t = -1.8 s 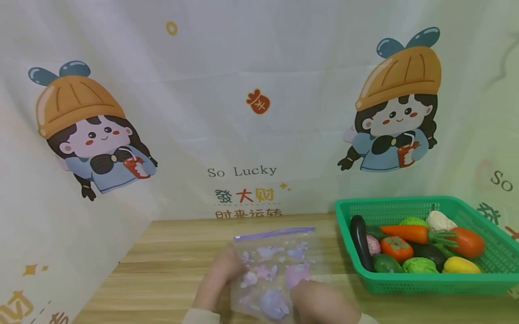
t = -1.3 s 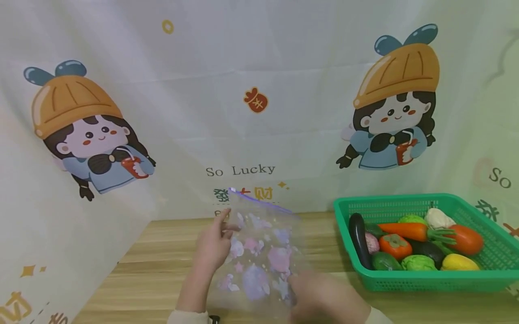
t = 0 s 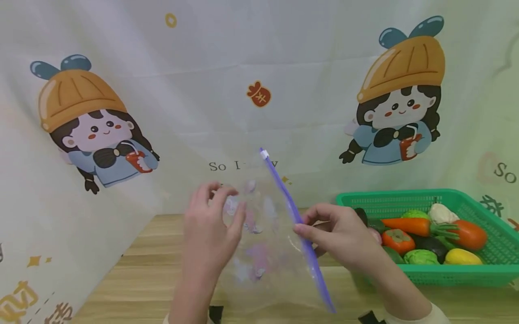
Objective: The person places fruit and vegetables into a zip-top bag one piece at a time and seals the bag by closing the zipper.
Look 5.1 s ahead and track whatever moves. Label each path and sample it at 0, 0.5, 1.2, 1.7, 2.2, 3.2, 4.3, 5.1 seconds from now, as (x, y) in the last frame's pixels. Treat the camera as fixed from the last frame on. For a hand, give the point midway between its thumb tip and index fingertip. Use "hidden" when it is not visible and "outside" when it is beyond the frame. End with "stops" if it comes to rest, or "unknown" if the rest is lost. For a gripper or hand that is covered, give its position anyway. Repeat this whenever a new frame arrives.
clear zip-top bag with purple zipper: (269, 248) (281, 280) (278, 267) (286, 265) (293, 267) (299, 268) (293, 269) (278, 265)
left hand: (241, 199) (282, 227) (244, 219) (231, 222) (245, 221) (260, 239) (262, 241) (252, 227)
right hand: (289, 226) (279, 244) (305, 227) (324, 223) (324, 221) (317, 226) (316, 219) unknown

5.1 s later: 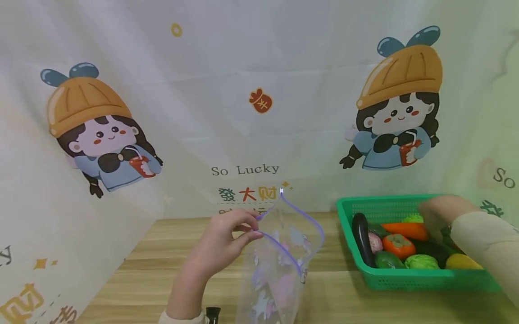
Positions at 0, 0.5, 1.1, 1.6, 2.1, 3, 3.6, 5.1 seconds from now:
clear zip-top bag with purple zipper: (279, 268) (279, 268) (280, 266) (293, 267) (291, 263) (284, 256) (284, 256) (288, 258)
orange carrot: hidden hidden (297, 227) (287, 271) (285, 297) (284, 297) (285, 297) (286, 301)
long dark eggplant: (362, 238) (362, 238) (362, 238) (362, 238) (362, 238) (362, 238) hidden (288, 256)
left hand: (253, 230) (256, 228) (258, 227) (260, 224) (249, 217) (244, 214) (244, 214) (259, 216)

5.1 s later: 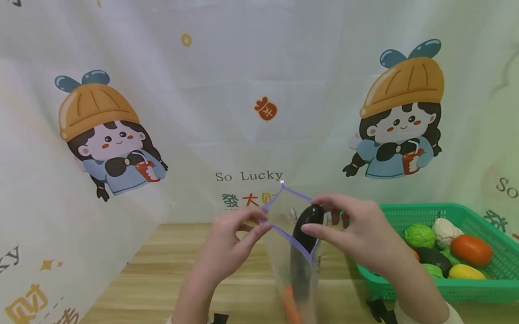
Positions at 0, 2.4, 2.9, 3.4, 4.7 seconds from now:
long dark eggplant: (302, 249) (291, 273) (284, 274) (281, 275) (274, 267)
orange-red persimmon with green calyx: (414, 256) hidden hidden (398, 219) (304, 269)

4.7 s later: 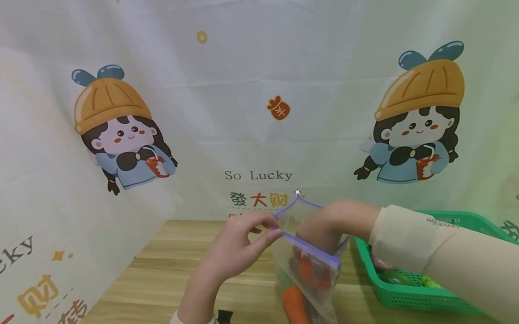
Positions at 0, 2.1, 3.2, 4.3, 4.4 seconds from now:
orange-red persimmon with green calyx: (315, 272) (313, 298) stops
light green cabbage: hidden hidden hidden (305, 216) (307, 229)

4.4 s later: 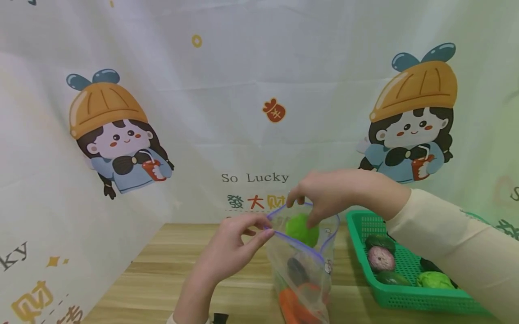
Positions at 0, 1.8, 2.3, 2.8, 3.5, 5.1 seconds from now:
light green cabbage: (302, 230) (296, 273) (295, 273) (294, 273) (295, 272) (299, 284)
red tomato: hidden hidden hidden hidden (306, 214) (282, 266)

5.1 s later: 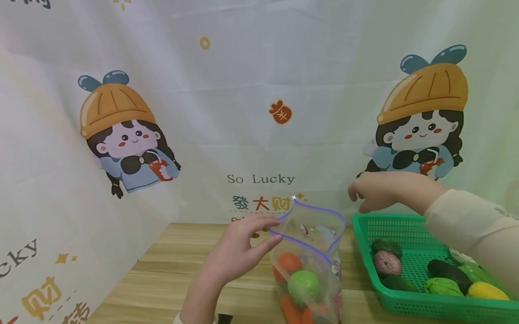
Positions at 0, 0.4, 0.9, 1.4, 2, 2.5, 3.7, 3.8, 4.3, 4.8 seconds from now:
purple onion: (388, 264) (388, 264) (389, 266) (389, 227) (310, 210) (310, 256) stops
right hand: (343, 205) (367, 232) (375, 265) (367, 225) (293, 208) (298, 221) unknown

